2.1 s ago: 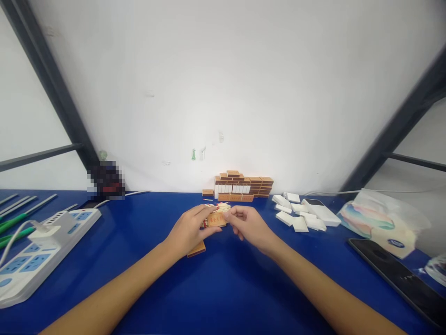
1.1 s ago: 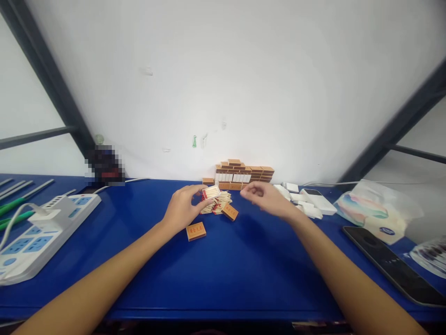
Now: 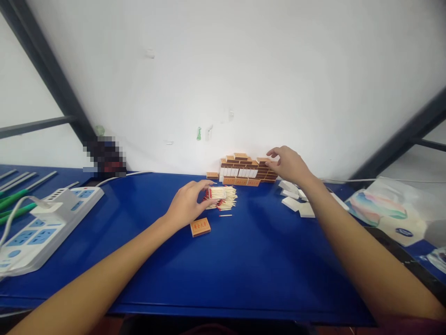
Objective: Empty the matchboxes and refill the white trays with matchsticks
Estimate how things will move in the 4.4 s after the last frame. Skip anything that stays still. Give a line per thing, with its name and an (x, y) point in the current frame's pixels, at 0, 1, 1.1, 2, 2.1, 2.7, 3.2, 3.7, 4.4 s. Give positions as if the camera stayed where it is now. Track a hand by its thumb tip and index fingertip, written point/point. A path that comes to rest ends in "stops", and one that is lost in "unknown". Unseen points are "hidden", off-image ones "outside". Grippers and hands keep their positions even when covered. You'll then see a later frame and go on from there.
white matchbox tray: (217, 193) (222, 184) (225, 179) (227, 183) (226, 183) (231, 179) (299, 197) hidden hidden
orange matchbox sleeve: (200, 227) (200, 227) (200, 227) (200, 227) (200, 227) (200, 227) (200, 227) (205, 223) (213, 190)
left hand: (215, 200)/(214, 183) (220, 191)/(219, 179) (222, 186)/(222, 175) (222, 186)/(223, 184) (223, 187)/(224, 185) (225, 180)/(226, 174) (201, 208)/(194, 206) (205, 228)/(200, 222) (215, 201)/(213, 189)
right hand: (266, 163)/(266, 158) (225, 177)/(227, 184) (226, 172)/(228, 181) (233, 187)/(233, 186) (234, 187)/(234, 187) (241, 182)/(240, 182) (304, 195)/(313, 200) (249, 191)/(250, 195) (236, 187)/(237, 189)

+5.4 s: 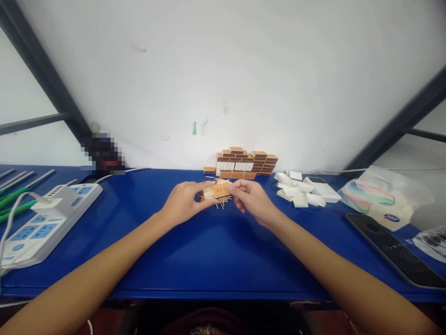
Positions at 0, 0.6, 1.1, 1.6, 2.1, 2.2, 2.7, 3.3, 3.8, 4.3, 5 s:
orange matchbox sleeve: (222, 190) (223, 180) (228, 178) (291, 146) (273, 154) stops
white matchbox tray: (208, 193) (210, 184) (214, 183) (209, 179) (211, 184) (211, 184) (216, 188) (223, 201) (223, 181) (221, 175) (212, 175)
left hand: (218, 202)/(215, 185) (213, 193)/(211, 182) (214, 193)/(213, 181) (209, 189)/(207, 177) (212, 192)/(210, 181) (212, 192)/(209, 181) (218, 198)/(210, 189) (221, 208)/(227, 193) (223, 187)/(221, 176) (214, 173)/(220, 171) (205, 175)/(210, 174)
right hand: (226, 185)/(232, 193) (238, 175)/(243, 183) (237, 176)/(240, 184) (295, 147)/(301, 155) (281, 152)/(283, 158) (283, 151)/(284, 158) (215, 190)/(216, 201) (222, 198)/(227, 208) (224, 172)/(231, 186) (222, 171)/(225, 178) (216, 175)/(217, 180)

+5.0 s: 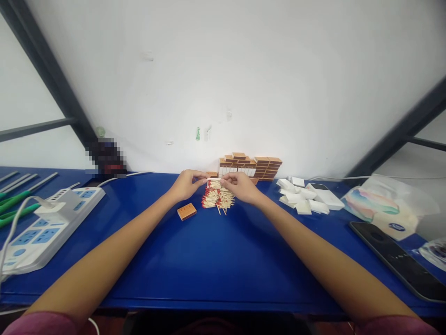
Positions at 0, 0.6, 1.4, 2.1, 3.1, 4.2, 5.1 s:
white matchbox tray: (215, 181) (217, 182) (219, 181) (248, 162) (299, 181) hidden hidden
orange matchbox sleeve: (187, 211) (187, 211) (187, 211) hidden (188, 210) (217, 197) (215, 195)
single matchstick: hidden hidden (219, 226) (221, 223) (214, 181) hidden hidden
left hand: (208, 180)/(212, 180) (209, 182)/(214, 181) (213, 178)/(215, 177) (218, 225)/(212, 220) (183, 226)/(183, 209) (215, 205)/(216, 189) (215, 204)/(214, 190)
right hand: (219, 181)/(220, 185) (224, 183)/(223, 183) (226, 185)/(224, 183) (256, 168)/(254, 165) (307, 175)/(312, 182) (225, 195)/(226, 194) (226, 198)/(223, 198)

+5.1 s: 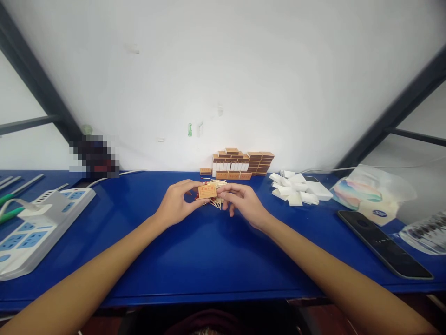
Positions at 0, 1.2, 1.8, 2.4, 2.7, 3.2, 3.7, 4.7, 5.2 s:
orange matchbox sleeve: (208, 191) (274, 152) (256, 148) stops
white matchbox tray: hidden (201, 183) (208, 188) (209, 185) (215, 172) (234, 176) stops
left hand: (208, 200)/(207, 186) (201, 191)/(198, 177) (208, 205)/(209, 188) (208, 192)/(208, 178) (214, 179)/(213, 166) (234, 178)/(234, 173) (230, 178)/(231, 178) (231, 177)/(232, 174) (234, 171)/(233, 167)
right hand: (219, 194)/(217, 193) (275, 150)/(278, 159) (258, 147)/(264, 152) (244, 154)/(246, 161) (220, 167)/(225, 177) (238, 172)/(242, 181) (237, 179)/(238, 182) (243, 175)/(238, 175) (244, 171)/(245, 174)

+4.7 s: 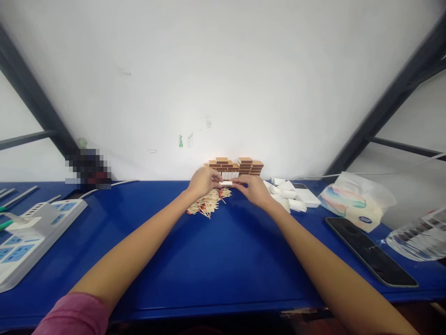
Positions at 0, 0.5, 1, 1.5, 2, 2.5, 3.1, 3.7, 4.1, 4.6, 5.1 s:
white matchbox tray: (226, 183) (226, 185) (281, 187) hidden hidden hidden hidden hidden hidden hidden hidden
orange matchbox sleeve: (197, 181) (197, 181) (197, 181) (198, 179) (195, 179) (201, 197) (200, 195) (209, 195) (256, 159) (261, 159) (254, 160)
left hand: (222, 186)/(223, 183) (223, 181)/(223, 176) (181, 173)/(181, 173) (203, 182)/(194, 180) (197, 182)/(190, 183) (202, 203)/(200, 193) (203, 201)/(199, 194) (207, 206)/(205, 194) (204, 203)/(202, 191) (205, 206)/(201, 193) (208, 206)/(204, 194)
right hand: (232, 184)/(228, 184) (232, 181)/(234, 183) (285, 181)/(289, 186) (280, 177)/(281, 180) (270, 173)/(269, 176) (211, 196)/(214, 198) (218, 192)/(216, 186) (215, 193)/(220, 201) (261, 158)/(264, 165) (262, 160)/(267, 164) (261, 157)/(265, 159)

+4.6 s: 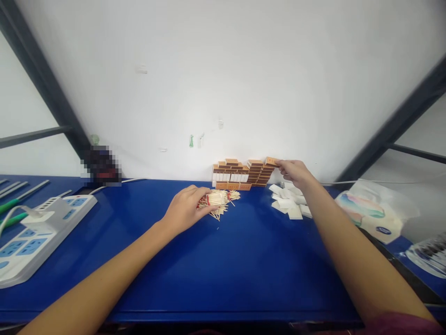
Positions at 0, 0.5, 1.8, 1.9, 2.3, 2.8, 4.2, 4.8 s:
white matchbox tray: (217, 198) (218, 198) (238, 193) (238, 191) (238, 188) (229, 218) (215, 226) (215, 226)
left hand: (215, 207)/(211, 194) (218, 208)/(214, 195) (233, 203)/(243, 181) (233, 203)/(244, 180) (233, 205)/(240, 176) (220, 228)/(220, 213) (172, 197)/(175, 191) (172, 198)/(174, 191)
right hand: (272, 163)/(277, 167) (272, 159)/(276, 162) (240, 193)/(238, 195) (242, 191)/(238, 190) (243, 189)/(242, 187) (233, 218)/(236, 224) (253, 198)/(252, 197) (252, 200)/(252, 198)

